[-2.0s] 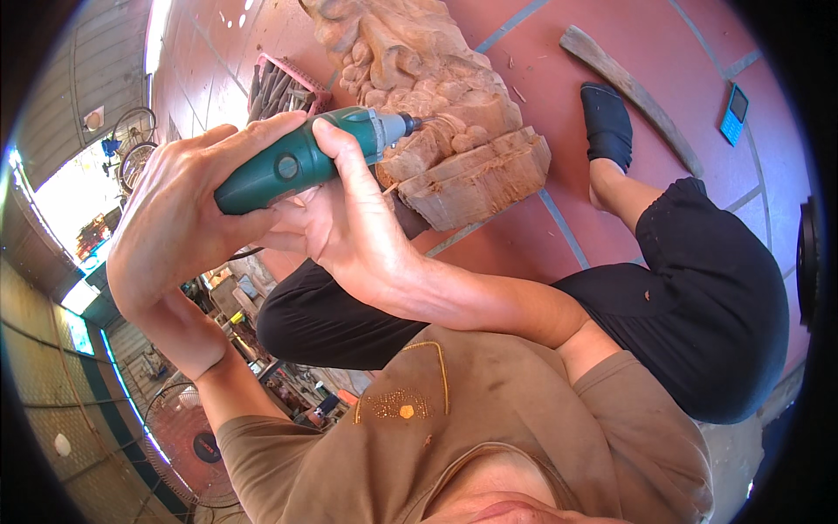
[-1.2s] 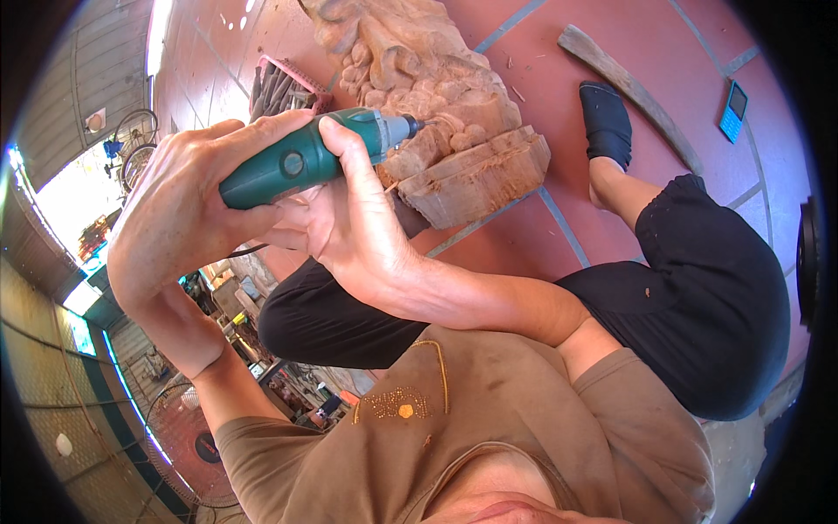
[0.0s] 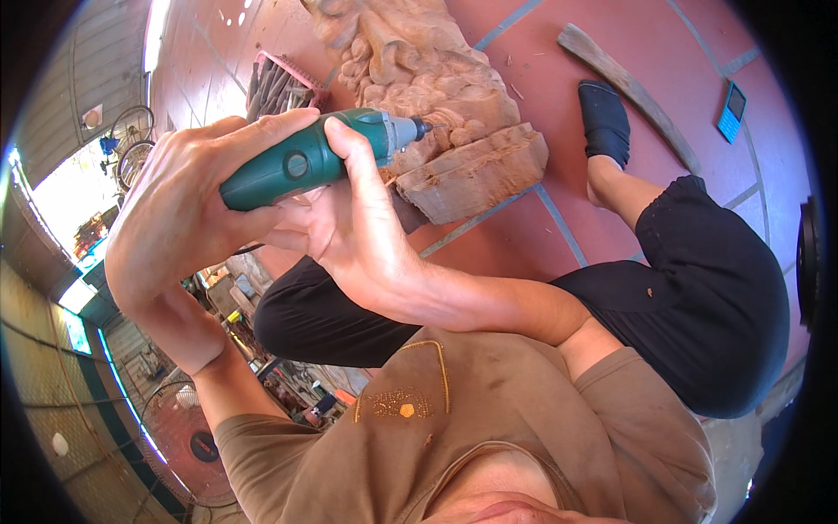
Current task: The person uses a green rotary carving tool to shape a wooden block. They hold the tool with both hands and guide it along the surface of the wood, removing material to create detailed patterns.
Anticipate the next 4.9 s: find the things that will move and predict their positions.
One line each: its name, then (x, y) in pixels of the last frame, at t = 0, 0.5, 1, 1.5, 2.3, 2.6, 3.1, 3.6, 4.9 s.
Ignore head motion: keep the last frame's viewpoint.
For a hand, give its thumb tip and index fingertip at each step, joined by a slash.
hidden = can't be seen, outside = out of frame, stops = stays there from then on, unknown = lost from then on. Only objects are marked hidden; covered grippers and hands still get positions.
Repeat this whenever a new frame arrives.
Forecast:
green rotary carving tool: (319, 153) (318, 159) (313, 161) (321, 160) (314, 164) (313, 172) (317, 175) (319, 174) (337, 140)
left hand: (298, 224)/(304, 118) (297, 225)/(309, 122) (291, 230)/(301, 117) (301, 223)/(306, 122) (293, 226)/(302, 124) (292, 223)/(300, 131) (293, 224)/(309, 136) (294, 219)/(307, 134) (299, 202)/(323, 106)
right hand: (347, 117)/(265, 147) (346, 121)/(270, 148) (341, 120)/(267, 149) (348, 124)/(276, 145) (339, 122)/(271, 157) (336, 132)/(278, 160) (340, 136)/(284, 166) (342, 136)/(290, 165) (372, 97)/(281, 130)

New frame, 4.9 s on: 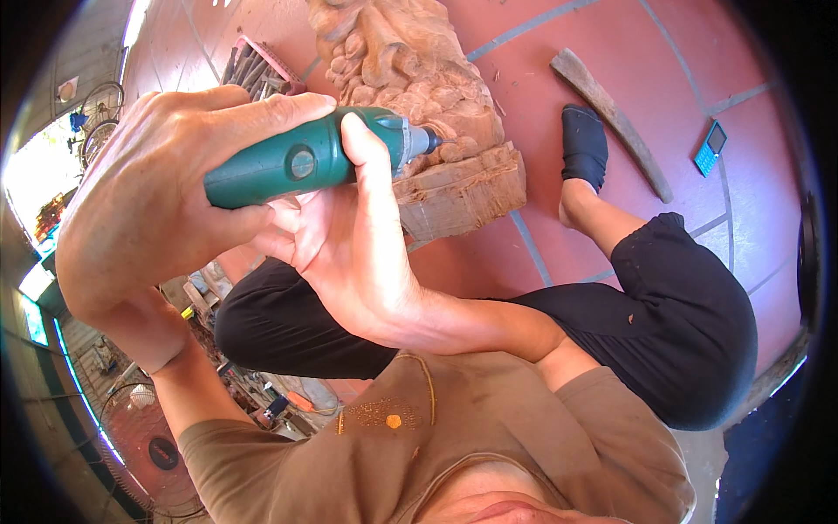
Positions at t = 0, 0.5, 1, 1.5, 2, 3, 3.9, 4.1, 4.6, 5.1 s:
green rotary carving tool: (322, 153) (336, 142) (332, 146) (275, 198) (262, 214) (250, 234) (266, 247) (270, 228) (278, 225) (284, 225)
left hand: (275, 223)/(310, 112) (292, 206)/(333, 100) (293, 209)/(327, 104) (233, 261)/(252, 155) (230, 285)/(210, 196) (228, 324)/(207, 265) (230, 356)/(164, 223) (240, 330)/(161, 213) (250, 323)/(164, 207) (267, 326)/(166, 205)
right hand: (371, 108)/(256, 135) (383, 100)/(270, 117) (383, 100)/(268, 116) (291, 164)/(238, 181) (260, 194)/(233, 205) (277, 197)/(228, 214) (316, 189)/(231, 219) (327, 168)/(237, 201) (336, 164)/(252, 193) (349, 158)/(262, 177)

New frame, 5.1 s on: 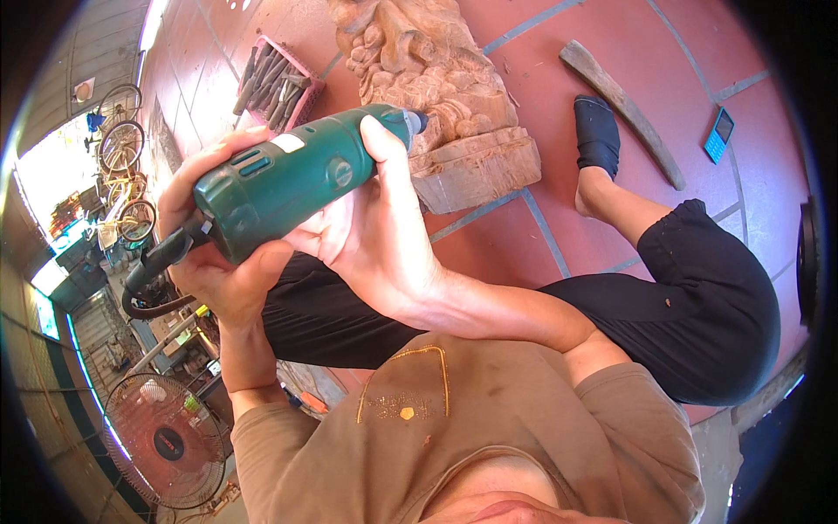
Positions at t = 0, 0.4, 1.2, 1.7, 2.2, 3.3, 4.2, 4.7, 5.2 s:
green rotary carving tool: (318, 165) (321, 165) (326, 174) (327, 183) (317, 175) (306, 174) (300, 169) (292, 180) (290, 168)
left hand: (292, 250)/(207, 140) (301, 250)/(211, 136) (305, 258)/(220, 141) (310, 268)/(228, 144) (291, 259)/(215, 143) (273, 260)/(208, 161) (265, 245)/(203, 151) (225, 231)/(216, 160) (220, 205)/(225, 156)
right hand: (383, 111)/(299, 130) (389, 110)/(303, 123) (395, 118)/(303, 128) (398, 128)/(297, 147) (385, 119)/(287, 143) (362, 122)/(278, 152) (353, 120)/(270, 150) (328, 145)/(268, 161) (306, 144)/(272, 158)

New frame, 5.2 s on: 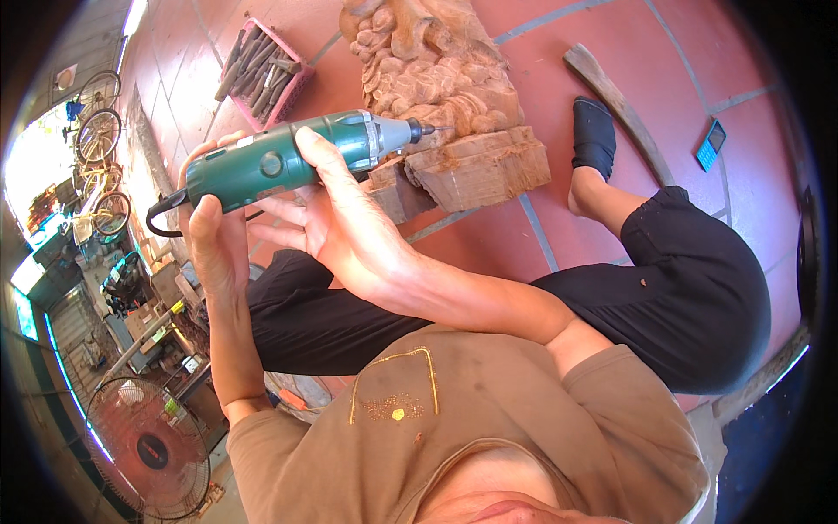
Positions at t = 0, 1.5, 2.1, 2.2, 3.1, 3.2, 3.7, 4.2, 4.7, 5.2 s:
left hand: (210, 196)/(214, 141) (205, 193)/(215, 142) (210, 190)/(230, 143) (213, 184)/(229, 141) (215, 176)/(232, 136) (214, 180)/(229, 135) (209, 191)/(226, 141) (206, 189)/(223, 139) (199, 204)/(208, 143) (214, 220)/(215, 145)
right hand: (315, 129)/(269, 143) (294, 129)/(272, 137) (295, 143)/(274, 146) (293, 137)/(277, 139) (291, 134)/(280, 136) (289, 128)/(278, 130) (292, 146)/(273, 147) (291, 142)/(273, 143) (295, 144)/(268, 146) (318, 147)/(273, 153)

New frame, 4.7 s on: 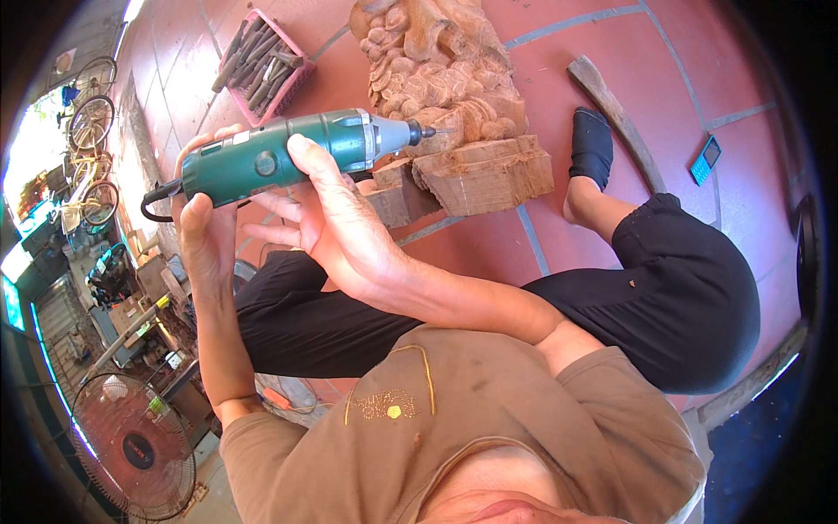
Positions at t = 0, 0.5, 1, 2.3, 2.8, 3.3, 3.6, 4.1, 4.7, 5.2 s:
green rotary carving tool: (289, 153) (300, 163) (298, 151) (342, 137) (339, 115) (349, 109) (354, 111) (347, 121) (351, 131) (342, 123)
left hand: (199, 197)/(208, 133) (215, 214)/(217, 135) (217, 212)/(206, 127) (270, 215)/(223, 84) (251, 195)/(216, 59) (272, 160)/(238, 50) (283, 165)/(245, 46) (277, 186)/(232, 55) (279, 189)/(238, 63) (253, 197)/(211, 58)
right hand: (305, 139)/(273, 140) (330, 143)/(279, 147) (335, 122)/(272, 132) (420, 99)/(286, 119) (423, 77)/(296, 96) (433, 70)/(305, 86) (440, 74)/(303, 85) (438, 80)/(300, 92) (433, 97)/(309, 106) (437, 83)/(289, 98)

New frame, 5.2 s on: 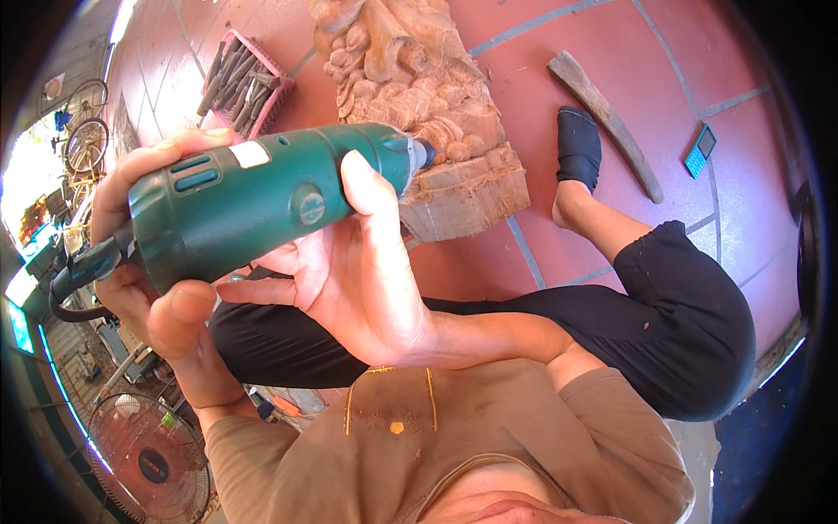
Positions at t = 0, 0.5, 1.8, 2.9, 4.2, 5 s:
green rotary carving tool: (279, 193) (296, 182) (286, 185) (352, 110) (380, 78) (418, 67)
left hand: (199, 296)/(159, 138) (214, 263)/(193, 127) (201, 271)/(177, 136) (270, 147)/(232, 37) (282, 44)/outside outside
right hand: (367, 135)/(237, 163) (374, 135)/(255, 155) (365, 137)/(244, 158) (434, 88)/(297, 83) (502, 67)/(326, 41) (520, 79)/(362, 31)

